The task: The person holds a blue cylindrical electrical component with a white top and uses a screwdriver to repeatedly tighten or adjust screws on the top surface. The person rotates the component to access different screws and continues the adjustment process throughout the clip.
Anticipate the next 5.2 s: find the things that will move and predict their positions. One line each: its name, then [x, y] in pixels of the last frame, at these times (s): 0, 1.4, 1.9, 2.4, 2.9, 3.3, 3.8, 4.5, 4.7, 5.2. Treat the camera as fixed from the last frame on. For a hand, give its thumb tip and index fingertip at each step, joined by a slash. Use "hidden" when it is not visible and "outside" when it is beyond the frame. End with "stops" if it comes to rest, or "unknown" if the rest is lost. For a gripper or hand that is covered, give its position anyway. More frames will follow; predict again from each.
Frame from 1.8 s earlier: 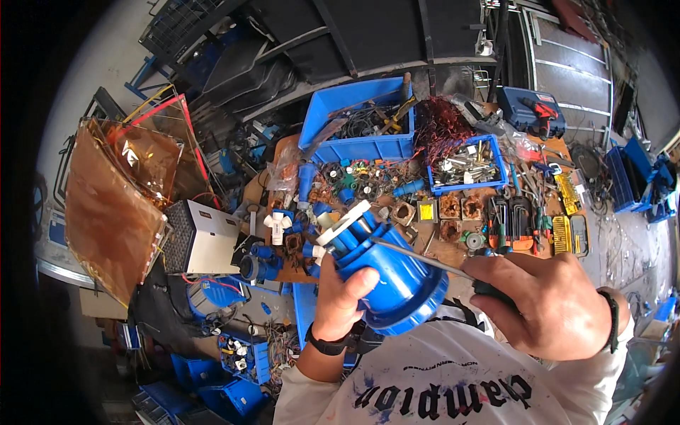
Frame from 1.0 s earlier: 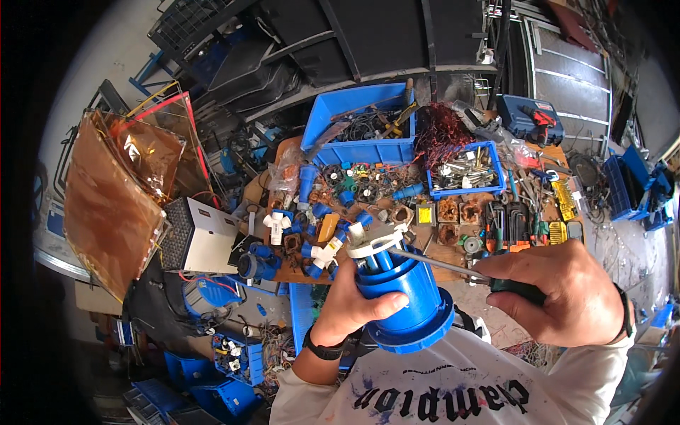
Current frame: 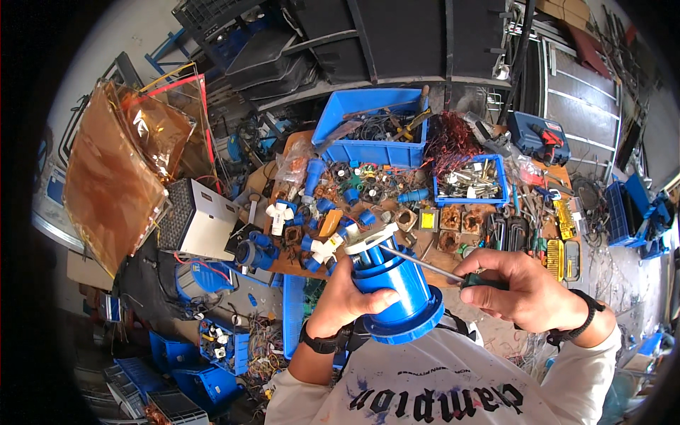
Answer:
blue cylindrical electrical connector with white top: [391, 285] [396, 289] [393, 295] [395, 298] [384, 285] [384, 274] [396, 279] [392, 264] stops
green-handled screwdriver: [457, 278] [493, 258] [491, 264] [496, 264] [466, 253] [462, 251] [486, 263] [460, 265] [454, 257] [447, 262]
left hand: [396, 296]/[379, 242] [359, 301]/[411, 239] [353, 308]/[411, 247] [378, 324]/[414, 254] [367, 298]/[396, 238] [366, 291]/[394, 230] [389, 293]/[396, 229] [409, 282]/[376, 222] stops
right hand: [461, 298]/[454, 284] [503, 287]/[500, 259] [501, 289]/[496, 261] [513, 288]/[505, 262] [481, 274]/[473, 258] [467, 273]/[458, 258] [501, 290]/[496, 262] [469, 294]/[470, 262] [458, 288]/[460, 256] [450, 277]/[457, 253]

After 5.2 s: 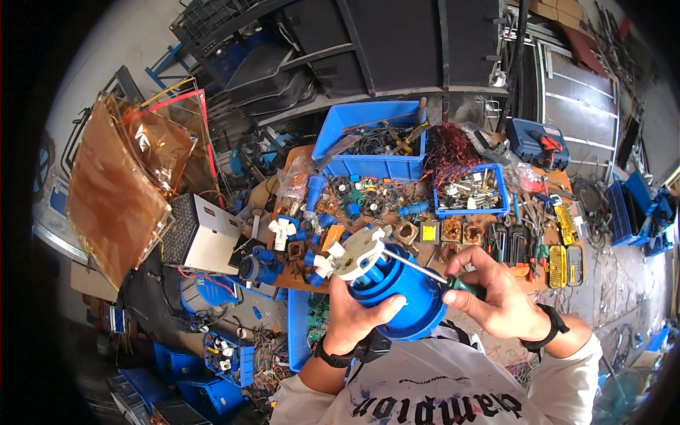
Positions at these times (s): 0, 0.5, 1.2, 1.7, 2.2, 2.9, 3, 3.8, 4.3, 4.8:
blue cylindrical electrical connector with white top: [391, 285] [396, 283] [387, 282] [372, 267] [396, 263] [407, 277] [409, 275] [419, 268] stops
green-handled screwdriver: [443, 280] [439, 281] [438, 279] [486, 271] [449, 256] [479, 245] [483, 245] [479, 234] [480, 235] [471, 237]
left hand: [404, 301]/[374, 244] [408, 297]/[382, 246] [407, 297]/[376, 250] [385, 281]/[360, 232] [390, 279]/[378, 211] [375, 287]/[364, 233] [371, 283]/[362, 232] [399, 285]/[384, 229] [403, 279]/[385, 232] [401, 279]/[378, 216]
right hand: [446, 296]/[453, 271] [445, 292]/[452, 281] [440, 301]/[448, 275] [477, 294]/[494, 273] [459, 279]/[421, 254] [443, 309]/[445, 251] [452, 307]/[451, 247] [451, 291]/[455, 236] [453, 291]/[463, 239] [460, 274]/[448, 233]

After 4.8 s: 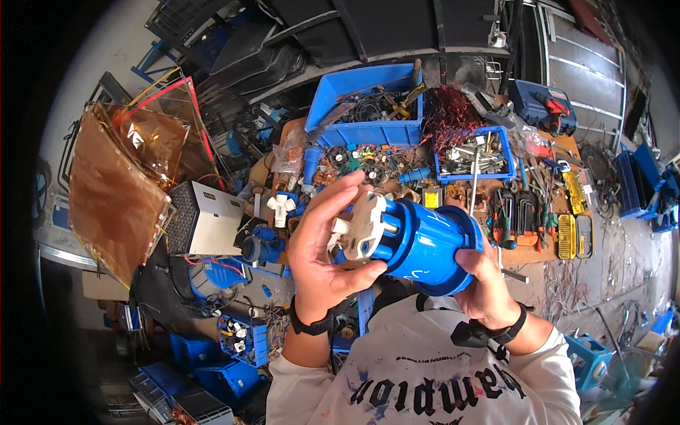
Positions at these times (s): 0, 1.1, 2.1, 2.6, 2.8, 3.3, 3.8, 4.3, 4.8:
blue cylindrical electrical connector with white top: [412, 243] [406, 249] [405, 240] [408, 232] [409, 229] [405, 226] [390, 224] [379, 222] [380, 234]
green-handled screwdriver: [472, 210] [447, 239] [443, 264] [445, 260] [447, 256] [444, 248] [465, 219] [481, 241] [471, 240]
left hand: [387, 264]/[358, 192] [359, 256]/[341, 178] [360, 220]/[373, 172] [401, 250]/[390, 179] [408, 246]/[401, 176] [417, 241]/[396, 175] [409, 232]/[379, 174] [404, 227]/[368, 176] [393, 229]/[371, 194]
right hand: [458, 254]/[446, 205] [457, 240]/[413, 229] [460, 226]/[402, 231] [464, 214]/[402, 227] [465, 207]/[401, 227] [467, 201]/[405, 222] [473, 220]/[455, 214] [487, 275]/[487, 234] [489, 269]/[491, 240]

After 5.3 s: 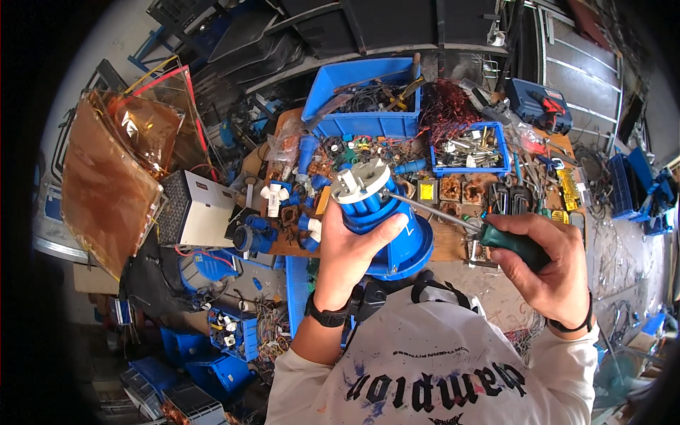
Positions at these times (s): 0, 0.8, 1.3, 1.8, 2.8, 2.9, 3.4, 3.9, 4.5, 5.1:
blue cylindrical electrical connector with white top: [382, 221] [373, 230] [384, 234] [374, 225] [364, 215] [352, 212] [300, 188] [300, 195] stops
green-handled screwdriver: [475, 227] [455, 230] [460, 227] [450, 240] [461, 238] [463, 230] [373, 224] [334, 186] [280, 170] [271, 170]
left hand: [402, 218]/[373, 180] [386, 224]/[361, 189] [396, 227]/[373, 190] [404, 230]/[365, 190] [396, 228]/[343, 186] [385, 222]/[335, 185] [327, 194]/[280, 164] [321, 210]/[292, 168] [314, 208]/[280, 165] [317, 208]/[285, 166]
right hand: [495, 257]/[495, 225] [484, 256]/[474, 223] [492, 251]/[480, 218] [473, 266]/[466, 234] [478, 264]/[478, 235] [471, 259]/[473, 231] [383, 262]/[385, 222] [321, 178]/[341, 191] [267, 157]/[286, 169] [257, 147]/[280, 163]

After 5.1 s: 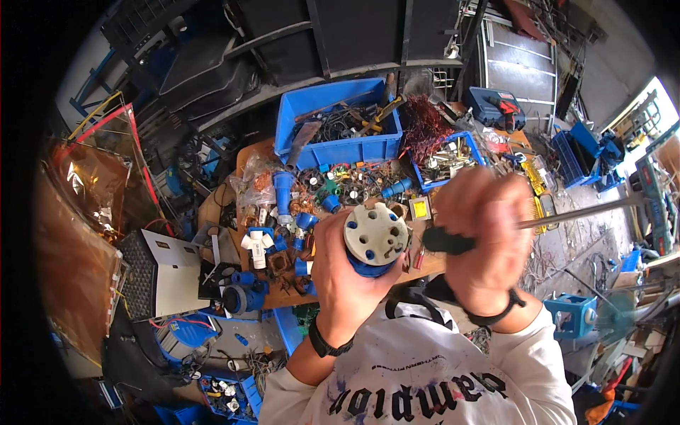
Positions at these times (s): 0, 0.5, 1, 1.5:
blue cylindrical electrical connector with white top: [374, 242] [371, 246] [347, 251] [353, 255]
green-handled screwdriver: [521, 225] [540, 244] [442, 257] [458, 262]
left hand: [394, 253]/[359, 212] [390, 259]/[355, 218] [385, 269]/[334, 221] [392, 275]/[340, 226]
right hand: [494, 200]/[491, 215] [524, 219]/[514, 234] [419, 282]/[436, 249] [435, 289]/[447, 266]

